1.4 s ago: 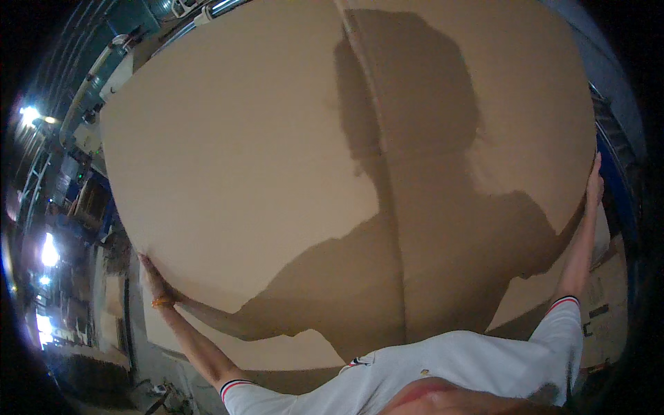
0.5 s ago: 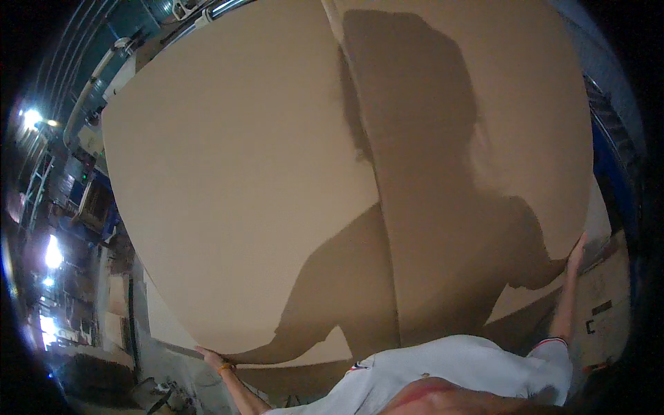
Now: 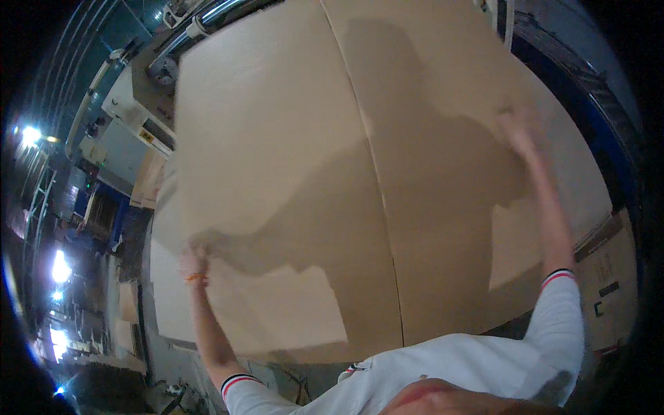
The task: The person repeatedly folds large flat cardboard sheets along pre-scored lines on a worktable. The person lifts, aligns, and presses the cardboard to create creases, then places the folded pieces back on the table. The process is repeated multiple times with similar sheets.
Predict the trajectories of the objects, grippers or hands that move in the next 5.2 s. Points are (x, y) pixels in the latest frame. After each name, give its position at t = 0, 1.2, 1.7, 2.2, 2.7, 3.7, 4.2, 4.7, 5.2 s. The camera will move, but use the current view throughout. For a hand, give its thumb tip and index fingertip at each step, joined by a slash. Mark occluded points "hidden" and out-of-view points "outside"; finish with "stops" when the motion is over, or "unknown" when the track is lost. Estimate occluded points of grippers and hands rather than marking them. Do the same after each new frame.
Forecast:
large slotted cardboard sheet: (358, 171) (388, 254) (381, 241) (375, 243) (392, 218) (367, 112) (368, 108) (357, 82) (352, 75)
left hand: (202, 258)/(194, 254) (356, 350)/(355, 319) (333, 315)/(326, 294) (358, 314)/(364, 292) (333, 308)/(337, 293) (340, 228)/(342, 208) (334, 243)/(323, 223) (306, 180)/(307, 166) (292, 126)/(295, 112)
right hand: (498, 123)/(506, 113) (469, 333)/(477, 307) (486, 304)/(493, 283) (568, 228)/(570, 214) (589, 195)/(592, 188) (485, 182)/(476, 168) (470, 197)/(475, 175) (445, 138)/(450, 124) (419, 91)/(425, 77)

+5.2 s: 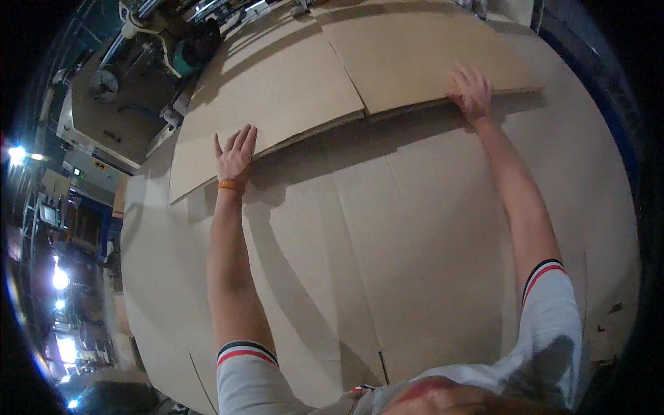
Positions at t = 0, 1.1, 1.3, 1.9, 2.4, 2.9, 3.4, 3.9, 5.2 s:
large slotted cardboard sheet: (340, 67) (249, 39) (249, 39) (249, 39) hidden hidden hidden hidden hidden
large slotted cardboard sheet: (358, 223) (358, 223) (317, 248) (279, 329) (280, 377) (339, 343) (324, 350) (382, 368) (437, 387)
left hand: (252, 152)/(254, 130) (217, 382)/(212, 391) (209, 378)/(208, 387) (165, 391)/(165, 384) outside outside outside (100, 370)/(93, 365) (138, 413)/(131, 408)
right hand: (448, 93)/(456, 71) (522, 340)/(539, 328) (541, 340)/(558, 330) (534, 308)/(534, 303) (482, 301)/(470, 286) (318, 147)/(347, 144) (452, 264)/(444, 251) (561, 315)/(563, 315) (598, 286)/(599, 282)

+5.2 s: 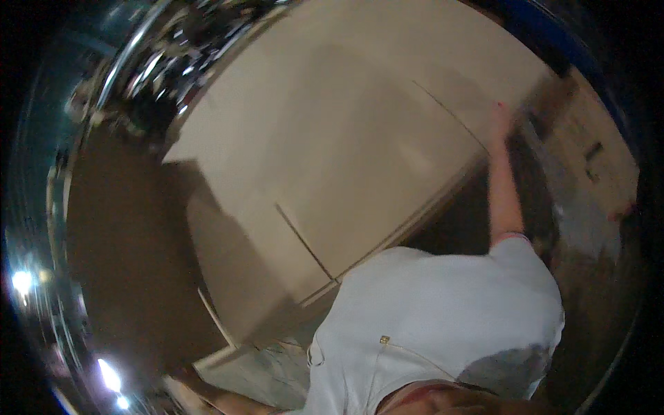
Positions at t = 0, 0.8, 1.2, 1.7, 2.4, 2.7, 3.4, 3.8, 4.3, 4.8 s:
large slotted cardboard sheet: (275, 182) (276, 171) (256, 187) (261, 172) (248, 153) (254, 144) (229, 113) (237, 112) (228, 106) (228, 90)
left hand: (172, 359)/(168, 359) (168, 343)/(163, 341) (166, 349)/(164, 346) (161, 320)/(159, 318) (231, 255)/(222, 246) (285, 252)/(280, 237) (243, 202)/(236, 191) (260, 220)/(239, 207) (234, 204)/(214, 191) (221, 171)/(204, 161)
right hand: (487, 102)/(491, 100) (526, 92)/(512, 89) (535, 90)/(530, 88) (497, 145)/(499, 137) (411, 112)/(398, 94) (401, 154)/(381, 147) (344, 83)/(328, 78) (342, 130)/(339, 108) (311, 108)/(310, 91) (288, 80)/(288, 65)

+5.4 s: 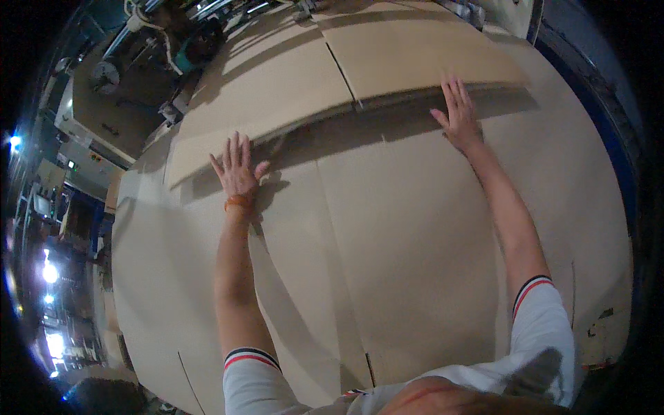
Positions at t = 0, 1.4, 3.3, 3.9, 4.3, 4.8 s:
large slotted cardboard sheet: (337, 60) (257, 37) hidden hidden hidden hidden
large slotted cardboard sheet: (358, 223) (268, 291) (328, 332) (363, 332) outside (360, 409)
left hand: (266, 166)/(248, 140) (169, 379)/(174, 372) outside/(180, 412) outside/(171, 414) outside (160, 382)/(155, 374)
right hand: (434, 109)/(444, 80) (527, 302)/(532, 295) (565, 287)/(569, 286) (614, 315)/(613, 303) unknown

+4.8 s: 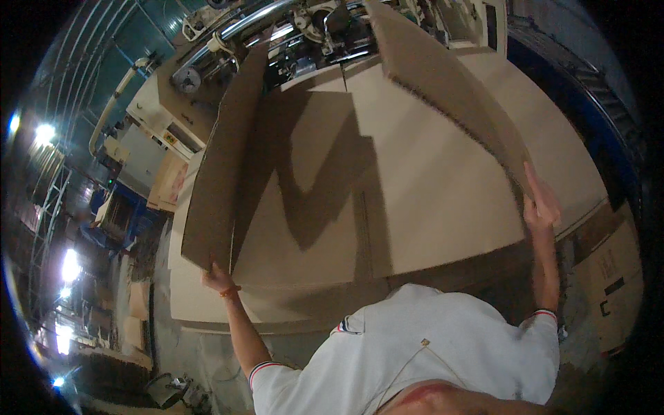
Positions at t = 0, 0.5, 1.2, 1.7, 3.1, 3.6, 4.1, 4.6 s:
large slotted cardboard sheet: (358, 176) (361, 143) (340, 109) (350, 95) (294, 76) stops
large slotted cardboard sheet: (363, 296) (363, 296) (363, 296) (363, 296) (363, 296) (363, 296) (278, 226) (302, 223)
left hand: (216, 260)/(214, 254) (334, 258)/(338, 244) (329, 224)/(332, 210) (330, 209)/(322, 190) (311, 151)/(307, 134) (256, 296)/(240, 306) (231, 302)/(229, 310) (200, 306)/(207, 304)
right hand: (531, 188)/(529, 168) (491, 215)/(479, 195) (477, 180)/(466, 172) (456, 162)/(451, 144) (416, 106)/(413, 91) (461, 211)/(461, 200) (514, 245)/(527, 241) (494, 241)/(506, 236)

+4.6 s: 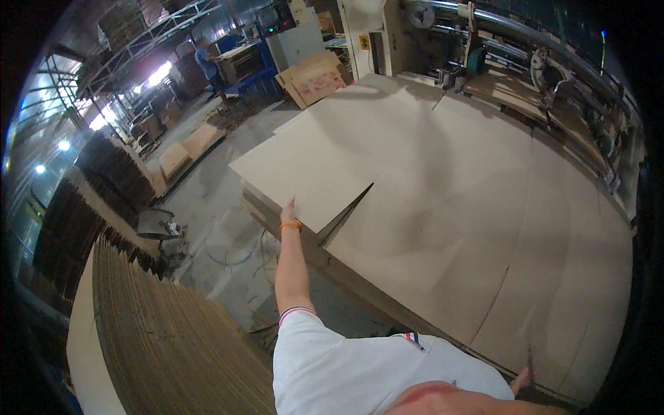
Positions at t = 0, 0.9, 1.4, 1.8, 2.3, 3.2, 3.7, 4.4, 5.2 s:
large slotted cardboard sheet: (451, 218) (499, 240) (516, 237) (549, 261) (530, 257) (520, 241) (522, 257) (534, 228) (528, 228)
left hand: (292, 195)/(296, 199) (390, 283)/(412, 263) (398, 279)/(401, 265) (363, 227)/(360, 212) (317, 141)/(312, 129) (315, 174)/(311, 168) (357, 191)/(353, 186) (404, 180)/(406, 170) (451, 275)/(465, 268)
right hand: (530, 363)/(536, 367) (580, 201)/(558, 201) (547, 187)/(534, 182) (565, 311)/(569, 313) (552, 414)/(554, 411) unknown

